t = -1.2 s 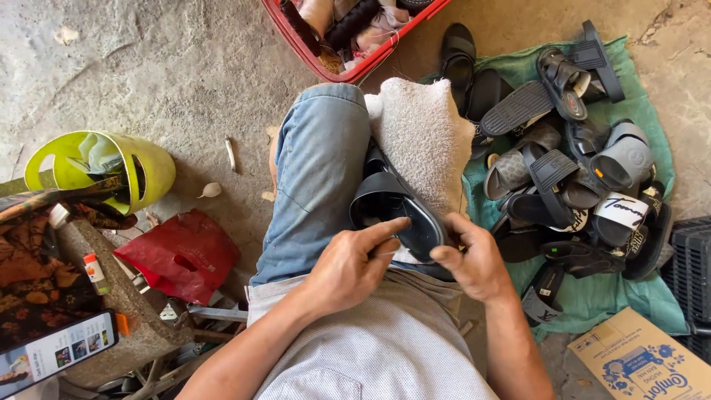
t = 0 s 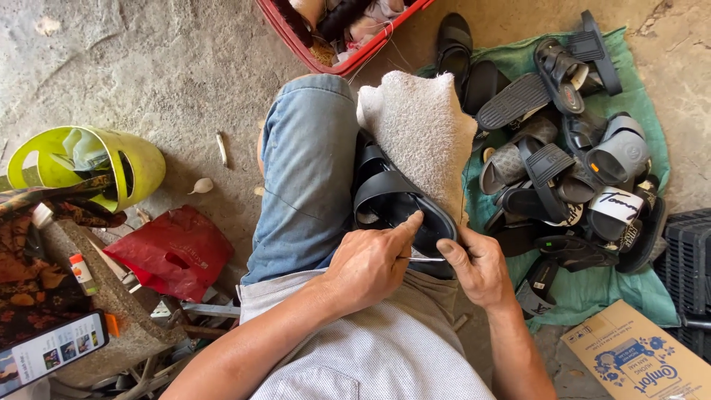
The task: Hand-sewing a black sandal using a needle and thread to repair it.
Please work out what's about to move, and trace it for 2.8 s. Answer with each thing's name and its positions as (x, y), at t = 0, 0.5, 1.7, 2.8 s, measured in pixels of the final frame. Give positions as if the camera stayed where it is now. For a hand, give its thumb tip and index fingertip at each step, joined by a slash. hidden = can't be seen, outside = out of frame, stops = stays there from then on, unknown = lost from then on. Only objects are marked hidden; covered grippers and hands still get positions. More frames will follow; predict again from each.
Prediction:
black two-strap sandal: (400, 204) (409, 201) (410, 196) (393, 188)
sewing awl needle: (420, 259) (363, 220) (437, 216) hidden
left hand: (402, 242)/(421, 210) (352, 249)/(362, 210) (402, 244)/(423, 215) (375, 212)/(404, 191)
right hand: (442, 239)/(443, 255) (476, 232)/(450, 252) (464, 233)/(449, 244) (399, 226)/(415, 205)

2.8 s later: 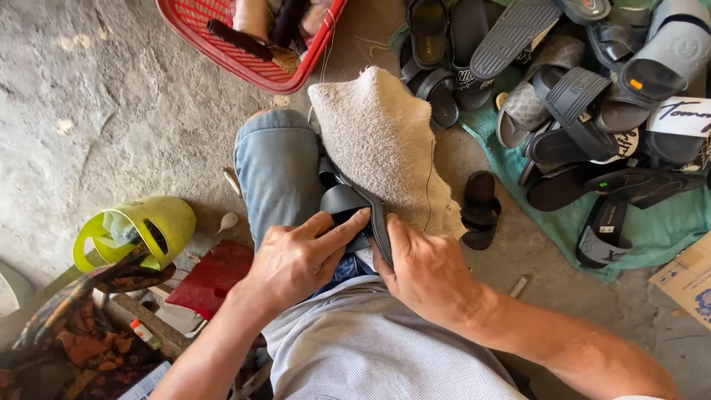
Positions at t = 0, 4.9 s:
black two-strap sandal: (353, 209) (349, 265)
left hand: (342, 239)/(362, 211) (331, 249)/(319, 265)
right hand: (372, 246)/(384, 219) (365, 309)/(356, 233)

